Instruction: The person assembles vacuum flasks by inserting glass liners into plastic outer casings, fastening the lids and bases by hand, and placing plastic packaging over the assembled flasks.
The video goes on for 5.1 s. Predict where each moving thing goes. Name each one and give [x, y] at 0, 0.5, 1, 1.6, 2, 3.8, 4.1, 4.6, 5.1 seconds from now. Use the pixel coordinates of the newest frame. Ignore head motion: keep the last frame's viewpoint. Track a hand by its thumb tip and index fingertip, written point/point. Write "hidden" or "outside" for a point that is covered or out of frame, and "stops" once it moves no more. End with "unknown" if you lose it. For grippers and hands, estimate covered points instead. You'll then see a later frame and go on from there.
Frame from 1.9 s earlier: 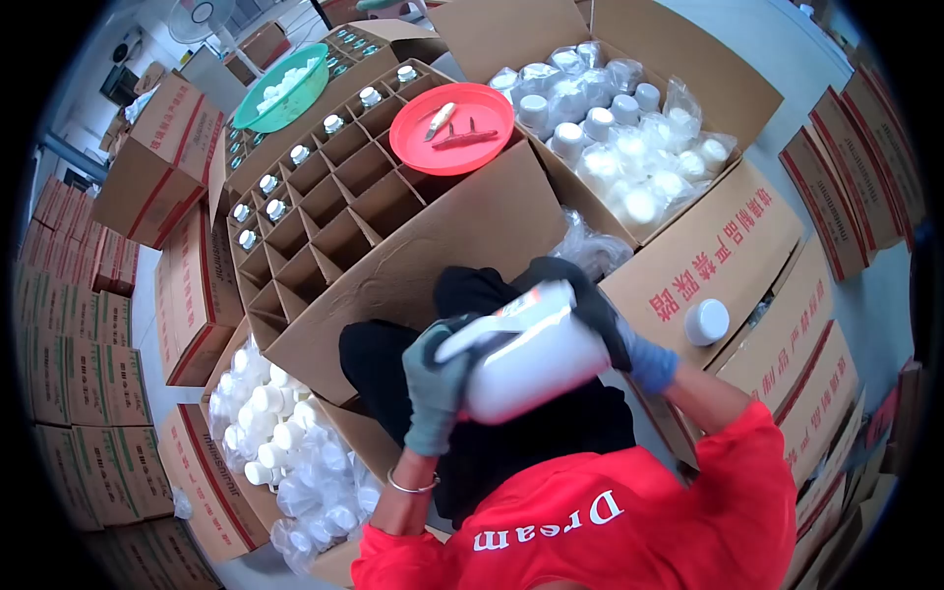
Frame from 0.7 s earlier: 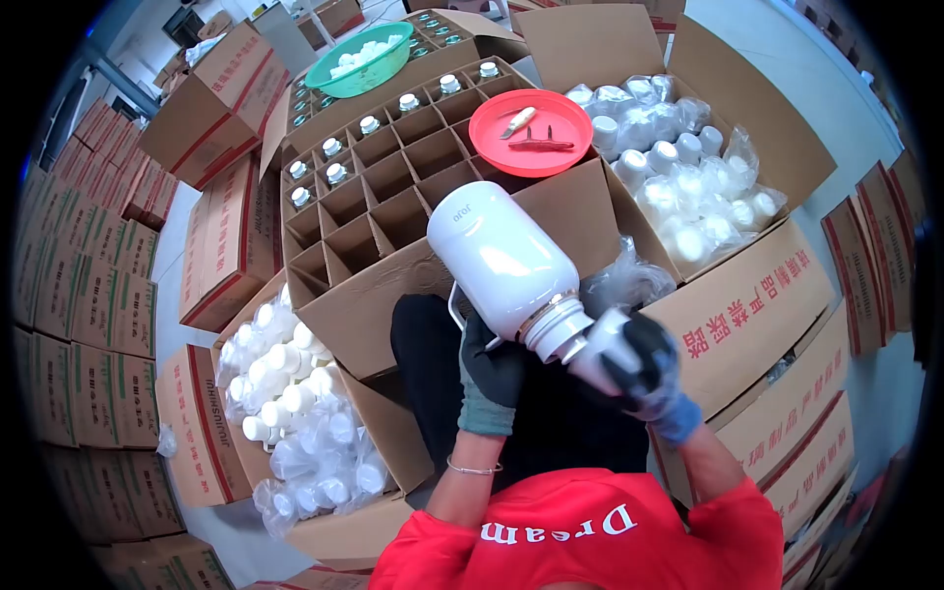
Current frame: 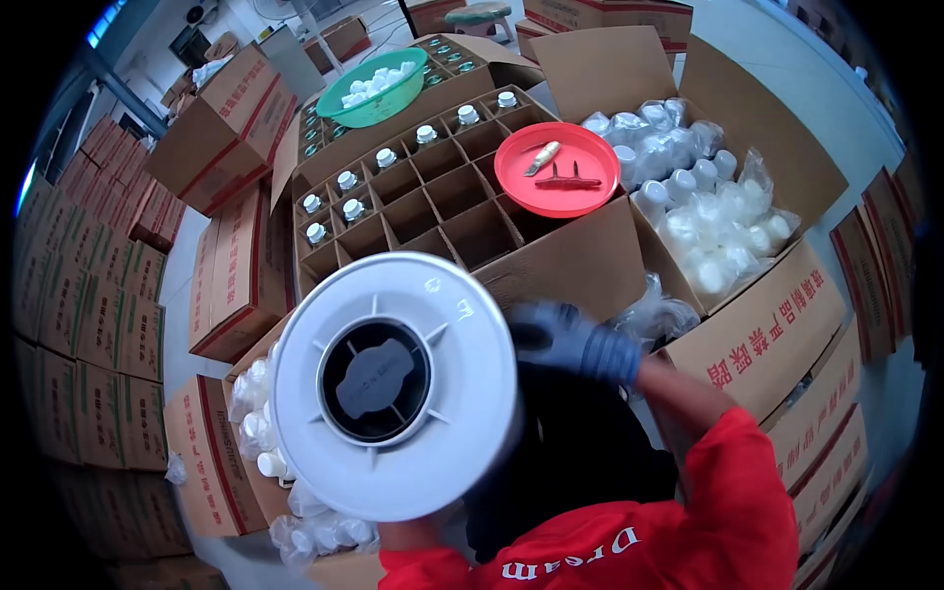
pale lavender vacuum flask: [395, 386] [454, 402] [464, 413] [531, 480] [533, 486] [533, 486] [533, 486] [527, 490] [500, 504]
pale lavender cup lid: hidden hidden hidden [499, 402] [501, 427] [501, 427] [501, 427] [481, 441] [452, 459]
red two-pronged wrench: [568, 181] [518, 194] [522, 359] [580, 186] stops
clear plastic bag: hidden hidden hidden hidden [648, 313] [462, 342] [517, 421] [509, 473] [491, 486]
left hand: [361, 387]/[368, 369] [385, 389]/[397, 390] [392, 406]/[394, 398] [517, 493]/[513, 474] [449, 417]/[455, 375] [411, 396]/[412, 384] [462, 525]/[475, 507] [515, 574]/[520, 556] [459, 525]/[452, 512]
right hand: [511, 355]/[514, 325] [515, 222]/[504, 213] [522, 394]/[502, 368] [603, 196]/[612, 184] [631, 308]/[638, 317] [518, 294]/[512, 280] [586, 449]/[575, 437] [598, 487]/[589, 475] [593, 527]/[579, 519]

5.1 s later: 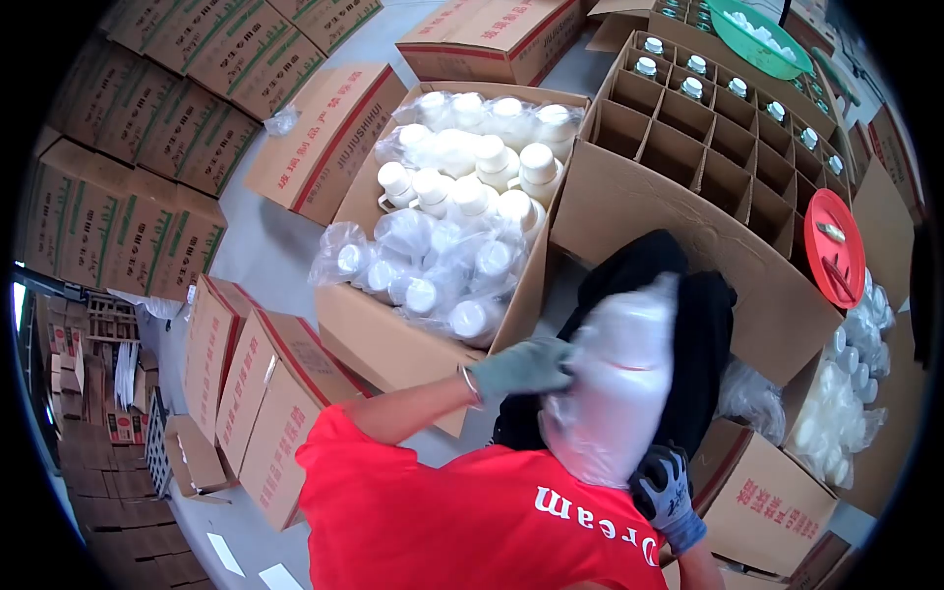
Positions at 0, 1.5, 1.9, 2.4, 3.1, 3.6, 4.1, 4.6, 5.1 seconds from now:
pale lavender vacuum flask: [609, 404] [496, 260] stops
pale lavender cup lid: [634, 333] [494, 265] hidden hidden hidden hidden hidden hidden hidden
clear plastic bag: [617, 383] [496, 260] stops
cream white flask casing: [516, 223] [524, 211] [662, 183] [807, 342] [784, 361] [671, 364] [714, 390] [704, 393] [720, 395]
cream white cup lid: [515, 208] [524, 192] [594, 178] [802, 421] [775, 473] [756, 487] stops
white flask base with black plug: hidden hidden hidden hidden hidden [709, 303] [723, 365] [706, 371] [717, 370]
left hand: [570, 390]/[568, 372] [506, 226]/[496, 224] [598, 257]/[594, 228] [703, 406]/[727, 377] [706, 405]/[739, 380] [624, 415]/[629, 394] [715, 328]/[717, 327] [711, 337]/[720, 333] [718, 366]/[728, 320]
right hand: [633, 494]/[639, 478] [622, 316]/[625, 294] [715, 293]/[761, 256] [758, 456]/[785, 435] [761, 507]/[748, 491] [751, 484]/[775, 470] [692, 410]/[708, 376] [711, 408]/[724, 386] [763, 367]/[758, 346]

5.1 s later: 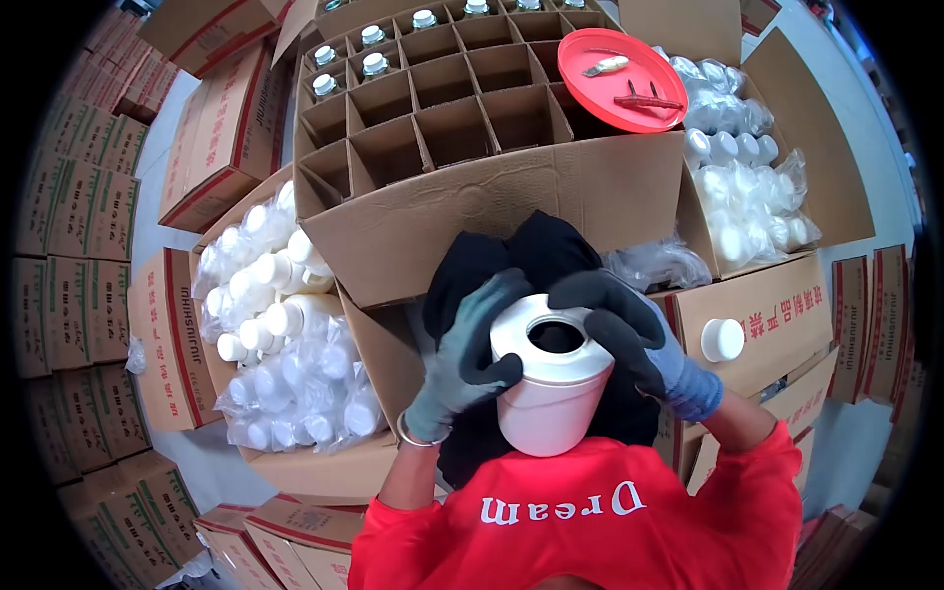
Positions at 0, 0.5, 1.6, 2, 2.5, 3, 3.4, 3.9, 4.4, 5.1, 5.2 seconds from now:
cream white flask casing: [550, 391] [535, 390] [530, 406] [556, 406] [524, 403] [524, 403] [524, 403] [506, 374] [511, 333] [545, 385] [545, 385]
white flask base with black plug: [555, 336] [547, 333] [532, 333] [583, 347] [522, 321] [438, 222] [542, 240] [509, 98] stops
silver glass liner: [375, 66] [375, 66] [375, 66] [375, 66] [375, 66] [375, 66] [375, 66] [375, 66] [367, 62] [474, 201] [459, 228]
left hand: [529, 363]/[517, 297] [490, 339]/[491, 295] [454, 311]/[443, 273] [521, 353]/[542, 324] [464, 353]/[466, 312] [389, 281]/[462, 246] [493, 269]/[532, 251] [504, 328]/[527, 281] [525, 271]/[536, 221] [437, 228]/[370, 139] [401, 269]/[367, 218]
right hand: [582, 327]/[563, 306] [560, 288]/[544, 269] [553, 366]/[534, 304] [572, 447]/[547, 395] [556, 332]/[551, 279] [460, 285]/[433, 195] [533, 226]/[506, 206] [385, 73]/[383, 51] [362, 55]/[364, 35] [577, 242]/[557, 231] [583, 266]/[567, 244]

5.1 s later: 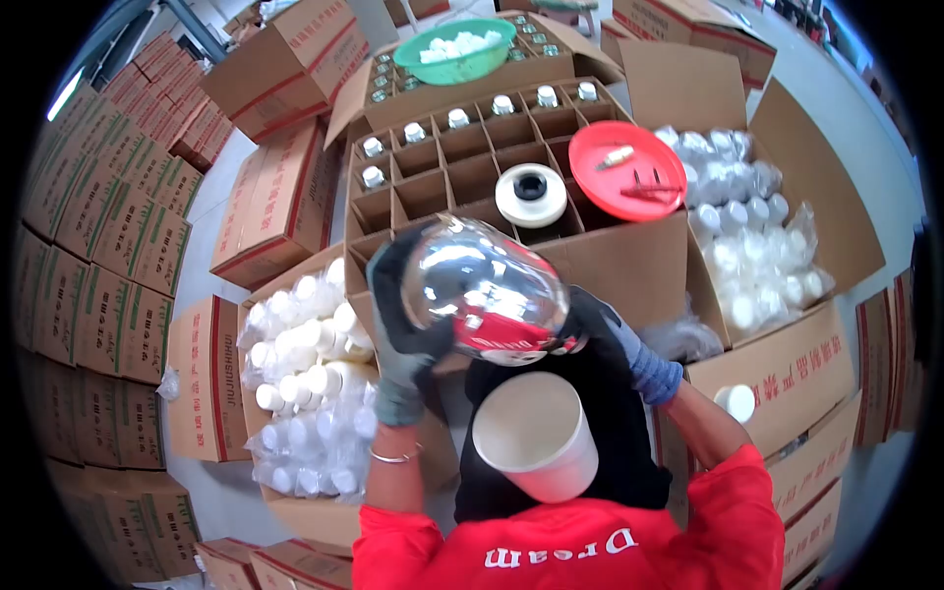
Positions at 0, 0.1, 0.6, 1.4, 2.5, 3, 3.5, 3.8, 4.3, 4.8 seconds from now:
cream white flask casing: [537, 435] [537, 435] [516, 474] [472, 428] [550, 441] stops
white flask base with black plug: [531, 193] [531, 193] [531, 193] [531, 193] [505, 235] [500, 236] [548, 247] [509, 269] [525, 251] [539, 394]
silver glass liner: [487, 292] [478, 313] [497, 352] [521, 399] [548, 421] [548, 421] [548, 421] [548, 421] [548, 421] hidden
left hand: [455, 312]/[409, 245] [430, 342]/[406, 301] [448, 476]/[454, 451] [455, 456]/[443, 431] [463, 263]/[481, 259] [455, 258]/[486, 252] [576, 309]/[553, 239] [523, 308]/[522, 262] [562, 328]/[553, 255] [536, 438]/[555, 387]
right hand: [572, 324]/[557, 315] [573, 343]/[561, 325] [581, 525]/[598, 446] [525, 459]/[528, 364] [531, 225]/[503, 208] [515, 252]/[485, 222] [555, 282]/[546, 235] [566, 307]/[548, 271] [541, 263]/[519, 224] [579, 334]/[571, 327]

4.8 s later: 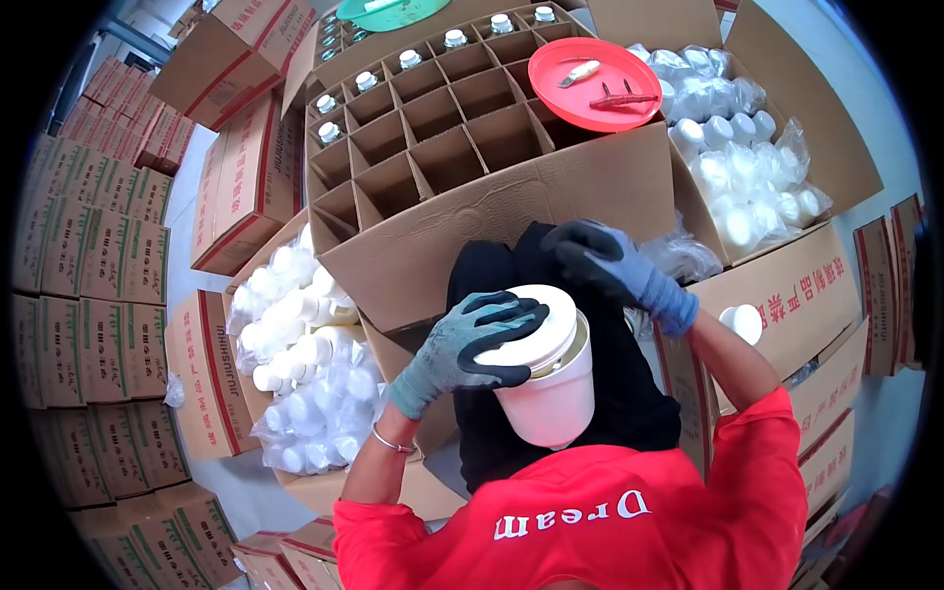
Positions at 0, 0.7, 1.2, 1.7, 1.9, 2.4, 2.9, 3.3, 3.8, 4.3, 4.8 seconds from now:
red two-pronged wrench: [622, 100] [622, 100] [622, 100] [622, 100] [622, 100] [622, 100] [612, 102] [581, 214] [571, 206] [612, 98] [621, 100]
cream white flask casing: [547, 392] [557, 402] [587, 420] [637, 362] [640, 384] [645, 327] [491, 310] [483, 304] [493, 283] [474, 314] [459, 306]
cream white cup lid: [740, 324] [740, 324] [740, 324] [740, 324] [740, 324] [740, 324] [740, 324] [740, 324] [740, 324] [740, 324] [719, 328]
white flask base with black plug: [527, 327] [552, 356] [663, 395] [715, 368] [744, 377] [733, 323] [537, 245] [509, 247] [583, 223] [518, 219] [407, 263]
left hand: [525, 377]/[538, 316] [538, 393]/[538, 330] [546, 381]/[553, 375] [612, 384]/[624, 368] [604, 349]/[606, 333] [620, 336]/[632, 317] [429, 300]/[432, 281] [447, 277]/[454, 266] [429, 286]/[434, 271] [423, 326]/[404, 270] [470, 380]/[471, 363]
right hand: [558, 253]/[549, 248] [546, 331]/[522, 321] [654, 402]/[647, 373] [669, 334]/[650, 311] [679, 352]/[682, 299] [689, 281]/[666, 257] [615, 106]/[615, 85] [586, 215]/[547, 191] [554, 232]/[557, 245] [619, 100]/[622, 90] [705, 355]/[728, 301]

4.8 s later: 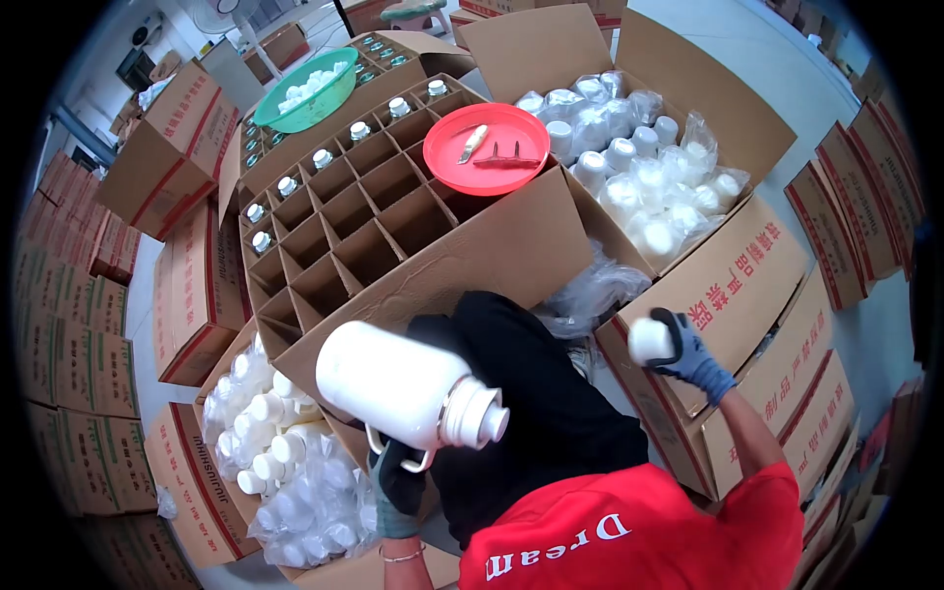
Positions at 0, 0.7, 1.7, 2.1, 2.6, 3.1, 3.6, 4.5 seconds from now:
cream white flask casing: [398, 386] [480, 460] [513, 450] stops
cream white cup lid: [651, 341] [511, 364] [470, 387] stops
white flask base with black plug: [330, 363] [455, 538] hidden hidden hidden hidden hidden hidden
clear plastic bag: hidden hidden [600, 252] [451, 139] [416, 248] [422, 205] [426, 321] [503, 431]
left hand: [423, 449]/[420, 435] [457, 417]/[463, 394] [498, 303]/[491, 261] [504, 302]/[486, 230] [386, 283]/[379, 264] [398, 268]/[397, 253] [378, 372]/[390, 355] [454, 449]/[450, 442]
right hand: [646, 369]/[654, 313] [496, 337]/[504, 375] [583, 191]/[566, 175] [437, 50]/[429, 59] [452, 216]/[445, 192] [425, 279]/[431, 217] [491, 276]/[489, 263] [631, 473]/[619, 467]

